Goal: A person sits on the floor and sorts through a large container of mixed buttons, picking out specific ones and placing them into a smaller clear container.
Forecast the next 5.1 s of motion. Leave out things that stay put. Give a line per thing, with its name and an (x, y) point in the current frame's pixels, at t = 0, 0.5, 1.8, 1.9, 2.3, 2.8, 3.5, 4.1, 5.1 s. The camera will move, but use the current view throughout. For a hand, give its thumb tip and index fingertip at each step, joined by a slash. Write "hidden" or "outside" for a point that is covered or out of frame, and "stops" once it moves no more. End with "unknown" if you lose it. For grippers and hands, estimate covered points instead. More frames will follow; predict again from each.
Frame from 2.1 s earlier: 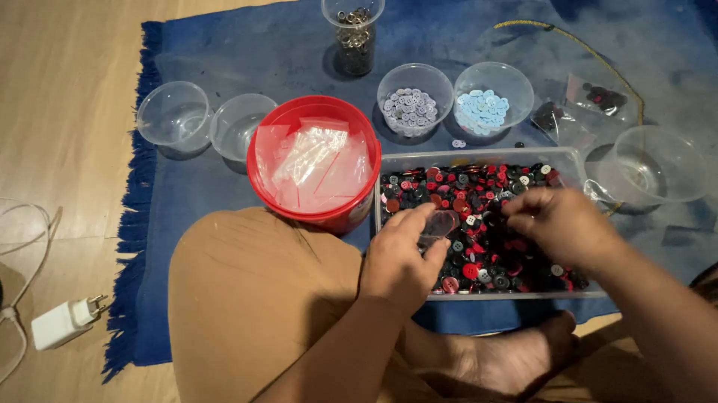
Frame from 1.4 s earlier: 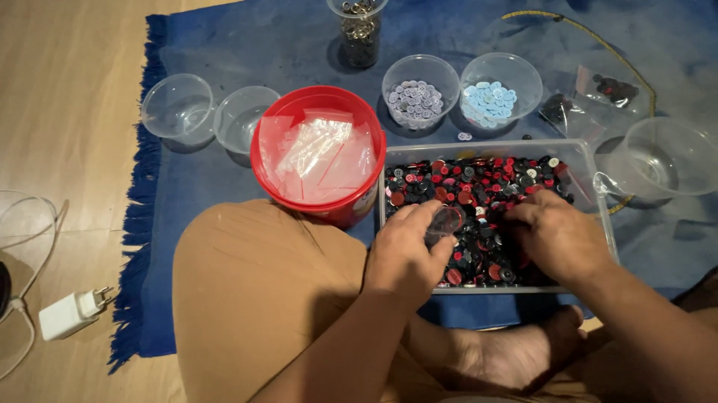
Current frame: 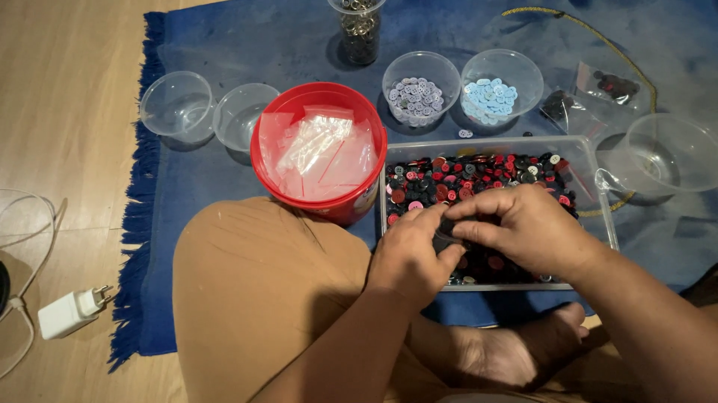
small clear zip bag of black buttons: (445, 235) (439, 219) (451, 226) (450, 226) (448, 226) (443, 224) (450, 226) (441, 237) (458, 234)
left hand: (457, 252)/(442, 210) (449, 238)/(433, 201) (452, 249)/(442, 208) (452, 248)/(442, 207) (451, 246)/(440, 207) (452, 242)/(435, 204) (452, 247)/(442, 208) (455, 250)/(445, 211) (449, 235)/(451, 237)
right hand: (462, 239)/(451, 222) (468, 267)/(461, 255) (476, 215)/(466, 214) (473, 219)/(468, 218) (510, 194)/(499, 189) (477, 253)/(472, 248) (519, 215)/(509, 207) (448, 237)/(442, 229) (477, 234)/(478, 227)

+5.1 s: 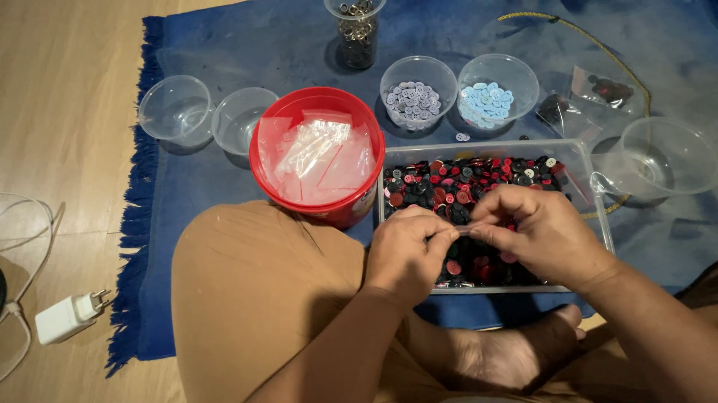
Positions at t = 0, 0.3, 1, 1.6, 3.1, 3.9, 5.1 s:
small clear zip bag of black buttons: (458, 234) (458, 237) (591, 100) stops
left hand: (449, 236)/(450, 237) (459, 240)/(451, 245) (455, 241)/(422, 196) (456, 261)/(441, 203) (464, 252)/(447, 246) (454, 262)/(449, 216) (457, 246)/(441, 210)
right hand: (476, 235)/(478, 227) (477, 241)/(471, 227) (588, 160)/(604, 125) (499, 231)/(491, 231) (459, 252)/(456, 239) (449, 241)/(451, 266) (483, 213)/(474, 213)

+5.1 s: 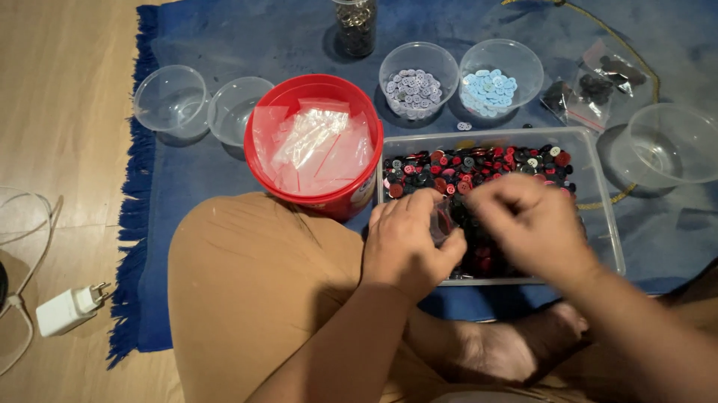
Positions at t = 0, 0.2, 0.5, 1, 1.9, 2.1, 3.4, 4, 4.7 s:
small clear zip bag: (441, 222) (445, 224) (448, 230) (439, 226) (453, 233) (455, 235) (449, 229) (446, 239) (445, 220)
left hand: (455, 238)/(439, 201) (460, 232)/(447, 185) (462, 245)/(442, 180) (454, 247)/(431, 184) (463, 253)/(454, 191) (464, 255)/(453, 194) (461, 247)/(445, 188) (452, 254)/(446, 198) (452, 237)/(444, 188)
right hand: (482, 204)/(473, 204) (555, 196)/(552, 182) (527, 215)/(517, 200) (510, 207)/(502, 202) (519, 216)/(507, 210) (501, 214)/(493, 205) (518, 202)/(512, 194) (452, 237)/(449, 244) (547, 196)/(547, 191)

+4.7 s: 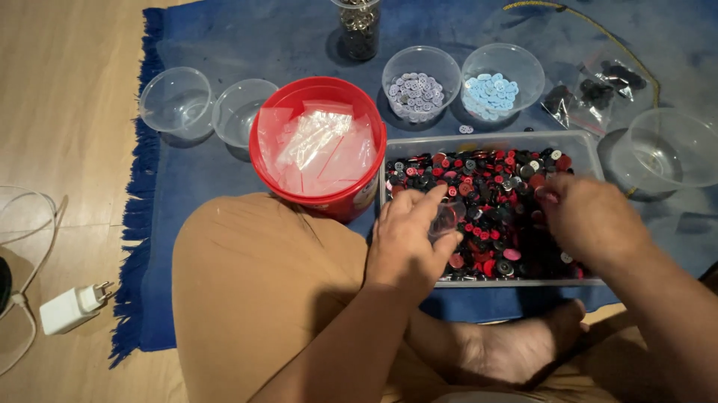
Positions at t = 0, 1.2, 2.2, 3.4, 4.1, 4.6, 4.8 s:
small clear zip bag: (445, 221) (451, 228) stops
left hand: (452, 238)/(444, 189) (455, 252)/(442, 210) (456, 257)/(445, 213) (457, 258)/(448, 214) (456, 252)/(443, 208) stops
right hand: (547, 198)/(547, 192) (532, 220)/(526, 208) (529, 214)/(520, 207) (514, 214)/(513, 205) (534, 190)/(527, 188) (504, 242)/(493, 226) (519, 236)/(510, 227)

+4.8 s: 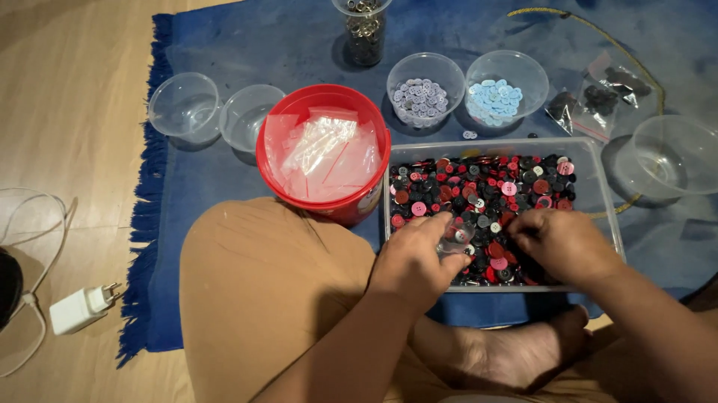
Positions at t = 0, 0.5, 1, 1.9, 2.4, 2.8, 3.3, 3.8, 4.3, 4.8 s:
small clear zip bag: (455, 237) (454, 240) (455, 243) (462, 245) (462, 245) (461, 245) (454, 255) (455, 252) (455, 251) (460, 246)
small shiny grey button: hidden hidden hidden (599, 166) (550, 204) (523, 201) hidden hidden hidden hidden
left hand: (461, 258)/(448, 216) (459, 261)/(447, 220) (459, 264)/(447, 220) (465, 270)/(455, 223) (464, 270)/(455, 224) stops
right hand: (525, 243)/(516, 234) (531, 235)/(530, 234) (529, 230)/(529, 228) (609, 173)/(606, 161) (570, 203)/(572, 198) (531, 217)/(533, 208) (462, 252)/(454, 245) (469, 248)/(459, 241) (472, 250)/(467, 246) (547, 218)/(536, 202)

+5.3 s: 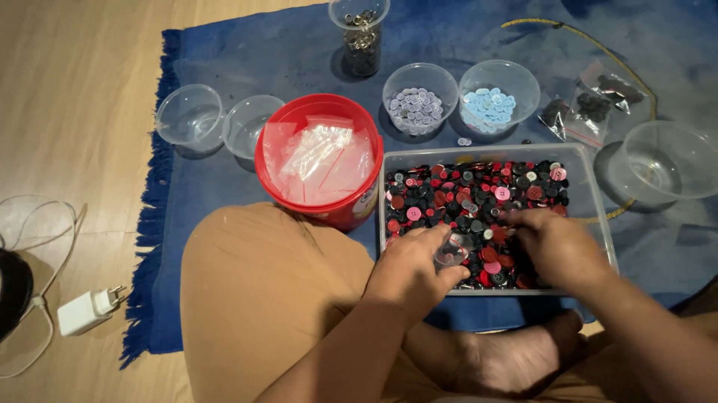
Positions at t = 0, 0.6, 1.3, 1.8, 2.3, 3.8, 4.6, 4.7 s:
small dark grey button: hidden hidden (485, 206) (556, 183) (474, 217) hidden hidden hidden
right hand: (523, 237)/(510, 221) (496, 236)/(494, 227) (507, 213)/(498, 208) (573, 182)/(563, 172) (490, 221)/(480, 209) (485, 260)/(480, 225) (535, 228)/(532, 215) (542, 215)/(539, 200)

